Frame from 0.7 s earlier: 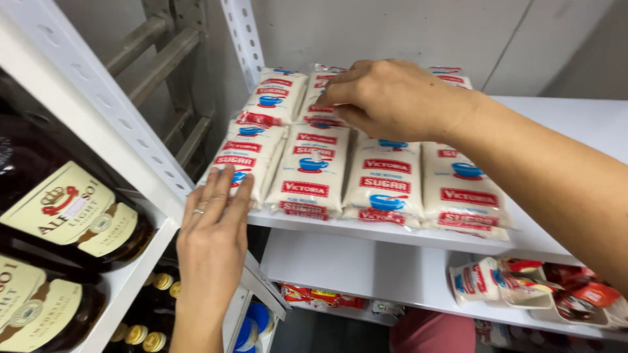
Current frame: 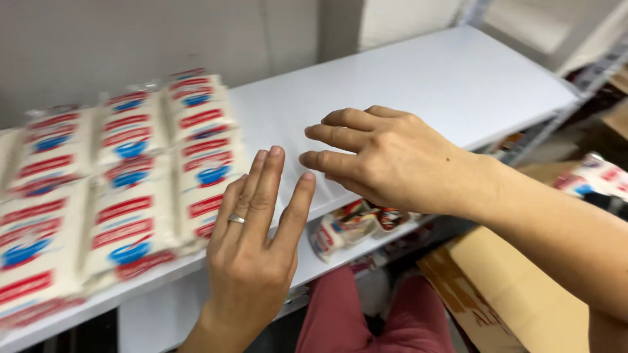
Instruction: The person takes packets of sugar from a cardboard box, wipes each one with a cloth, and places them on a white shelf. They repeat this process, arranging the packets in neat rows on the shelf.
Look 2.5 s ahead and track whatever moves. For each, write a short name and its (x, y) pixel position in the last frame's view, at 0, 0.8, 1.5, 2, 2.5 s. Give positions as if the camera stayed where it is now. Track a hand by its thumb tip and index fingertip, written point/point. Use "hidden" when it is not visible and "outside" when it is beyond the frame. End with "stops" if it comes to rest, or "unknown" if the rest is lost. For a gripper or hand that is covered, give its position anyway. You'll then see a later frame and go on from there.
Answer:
black cloth with white trim: (608, 204) outside outside outside outside
left hand: (284, 209)/(303, 172) (536, 223)/(558, 209) (567, 191)/(558, 180) outside outside
right hand: (331, 176)/(308, 154) (602, 230)/outside (627, 272)/outside (573, 273)/(590, 233) (575, 270)/(590, 236)

